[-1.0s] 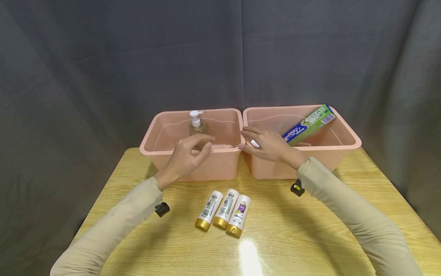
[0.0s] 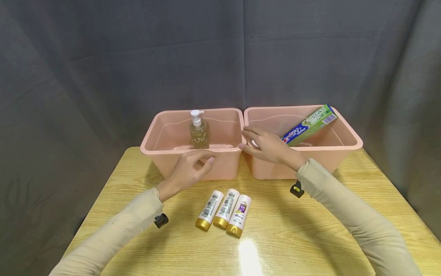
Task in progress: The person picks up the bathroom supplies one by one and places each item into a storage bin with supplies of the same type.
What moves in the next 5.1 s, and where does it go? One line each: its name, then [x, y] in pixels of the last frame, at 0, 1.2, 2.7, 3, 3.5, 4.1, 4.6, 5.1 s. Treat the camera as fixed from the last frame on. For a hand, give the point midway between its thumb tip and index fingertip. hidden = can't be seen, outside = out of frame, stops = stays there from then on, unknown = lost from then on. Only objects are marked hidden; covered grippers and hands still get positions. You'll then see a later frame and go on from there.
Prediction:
left hand: [216, 157] [214, 170] [214, 182] [213, 184] [214, 189] [213, 195] [216, 198] [217, 198]

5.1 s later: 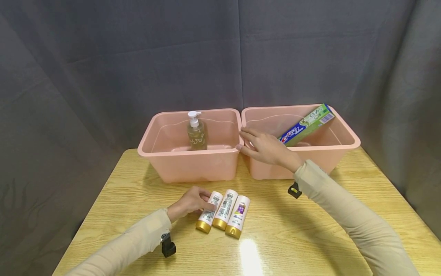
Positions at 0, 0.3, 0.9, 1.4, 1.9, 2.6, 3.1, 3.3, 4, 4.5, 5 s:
white conditioner tube with gold cap: [209, 212] [209, 211] [207, 210] [208, 208] [208, 206] [209, 201] [209, 197] [208, 196] [209, 191] [210, 189] [210, 185]
left hand: [216, 199] [216, 198] [215, 197] [215, 196] [215, 195] [215, 189] [215, 185] [214, 184] [215, 179] [215, 176] [216, 173]

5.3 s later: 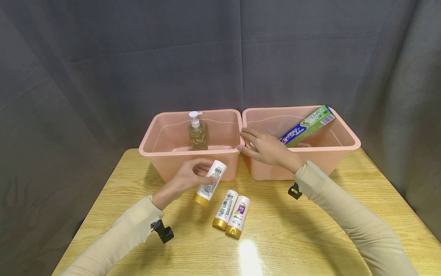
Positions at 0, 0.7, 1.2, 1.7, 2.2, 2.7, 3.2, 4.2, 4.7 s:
white conditioner tube with gold cap: [211, 182] [209, 177] [210, 170] [212, 161] [212, 151] [213, 144] [213, 137] [211, 130] [210, 127]
left hand: [216, 171] [215, 165] [215, 157] [215, 149] [216, 140] [214, 134] [214, 128] [211, 121] [209, 119]

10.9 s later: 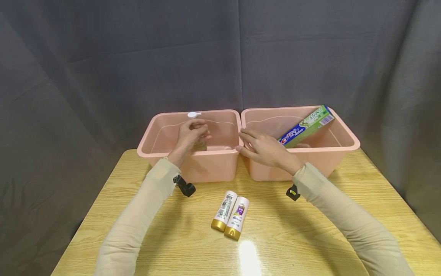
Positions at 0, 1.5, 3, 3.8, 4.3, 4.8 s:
left hand: [209, 125] [208, 124] [209, 127] [211, 131] [213, 135] [213, 139]

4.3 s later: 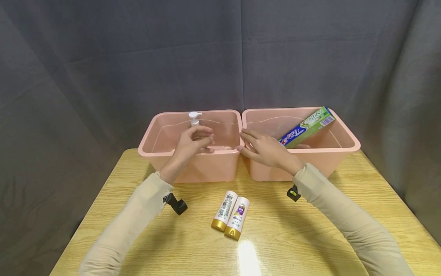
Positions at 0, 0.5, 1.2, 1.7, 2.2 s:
left hand: [214, 135] [214, 139] [214, 143] [215, 146] [216, 150]

